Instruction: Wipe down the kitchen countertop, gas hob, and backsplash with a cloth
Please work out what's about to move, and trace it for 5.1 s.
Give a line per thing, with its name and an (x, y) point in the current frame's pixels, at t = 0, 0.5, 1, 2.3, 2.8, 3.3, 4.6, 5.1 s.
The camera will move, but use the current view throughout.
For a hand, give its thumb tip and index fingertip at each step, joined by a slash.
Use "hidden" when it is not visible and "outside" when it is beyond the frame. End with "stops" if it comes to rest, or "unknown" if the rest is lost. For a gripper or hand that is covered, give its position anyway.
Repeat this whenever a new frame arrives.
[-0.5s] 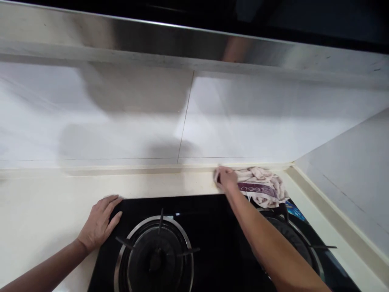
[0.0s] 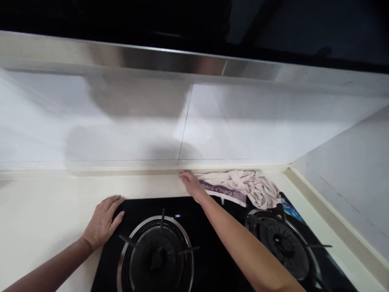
pale pink cloth with purple stripe: (242, 187) (227, 186) (175, 193) hidden (214, 186) (105, 190) (151, 188) (28, 195)
left hand: (124, 213)/(126, 201) (125, 214)/(127, 201) (126, 214)/(125, 198) (122, 211)/(121, 195) (126, 214)/(122, 196) (129, 216)/(121, 196) (162, 199)/(166, 191) (46, 198)/(41, 187)
right hand: (183, 174)/(181, 176) (230, 174)/(248, 175) (166, 187)/(183, 176) unknown

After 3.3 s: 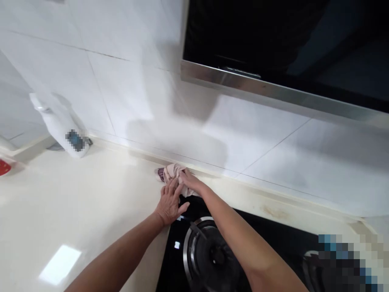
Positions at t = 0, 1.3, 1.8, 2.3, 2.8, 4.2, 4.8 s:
pale pink cloth with purple stripe: (174, 176) (208, 187) (114, 160) (164, 192) (166, 180) (212, 188) (232, 196)
left hand: (188, 204)/(183, 185) (216, 200)/(218, 194) (123, 166)/(120, 157) (173, 200)/(172, 191) (175, 188)/(175, 184) (219, 199)/(222, 191) (179, 208)/(184, 195)

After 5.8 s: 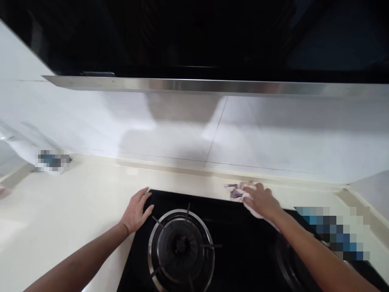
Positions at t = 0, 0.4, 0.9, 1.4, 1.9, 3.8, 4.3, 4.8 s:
pale pink cloth with purple stripe: (248, 197) (205, 202) (229, 226) (192, 175) (189, 189) hidden (222, 202) (291, 196)
right hand: (246, 195)/(244, 188) (203, 213)/(197, 207) (219, 223)/(218, 218) (202, 183)/(203, 178) (193, 204)/(186, 199) unknown

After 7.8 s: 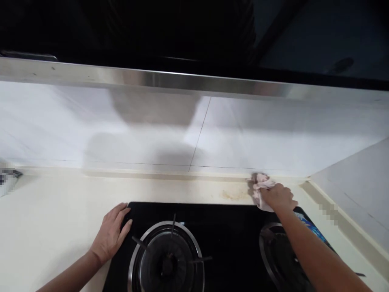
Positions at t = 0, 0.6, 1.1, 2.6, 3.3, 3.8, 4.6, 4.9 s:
pale pink cloth with purple stripe: (263, 191) (201, 190) (270, 191) (202, 219) (223, 198) (182, 199) (107, 202) (105, 200)
left hand: (131, 222)/(131, 211) (130, 221)/(130, 208) (131, 222)/(131, 209) (133, 222)/(132, 210) (132, 222)/(132, 211) (134, 223)/(134, 212) (111, 226)/(100, 211) (113, 214)/(112, 194)
right hand: (259, 186)/(271, 187) (206, 196)/(205, 185) (268, 190)/(271, 183) (202, 239)/(199, 219) (241, 188)/(247, 176) unknown

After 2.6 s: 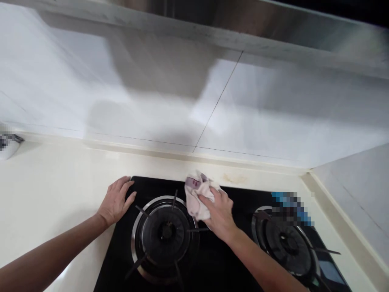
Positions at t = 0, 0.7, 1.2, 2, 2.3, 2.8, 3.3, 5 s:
pale pink cloth with purple stripe: (201, 196) (223, 179) (183, 177) (110, 174) (108, 172) (121, 169) (44, 163) (47, 206)
left hand: (135, 193)/(135, 184) (135, 193)/(135, 184) (136, 195)/(137, 185) (114, 195)/(104, 181) (116, 185)/(114, 167) (130, 178)/(132, 166) (59, 160)/(54, 150) (29, 183)/(80, 175)
right hand: (199, 213)/(198, 196) (242, 172)/(251, 161) unknown

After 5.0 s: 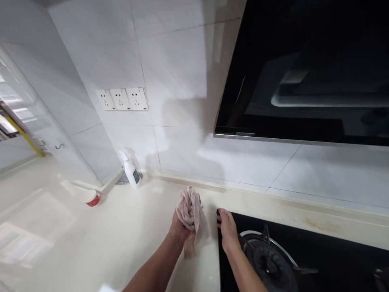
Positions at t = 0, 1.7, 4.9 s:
pale pink cloth with purple stripe: (190, 213) (195, 201) (216, 153)
left hand: (187, 196)/(200, 196) (196, 211)/(200, 203) (177, 218)/(176, 213)
right hand: (223, 206)/(218, 207) (200, 191)/(202, 182) (217, 160)/(215, 156)

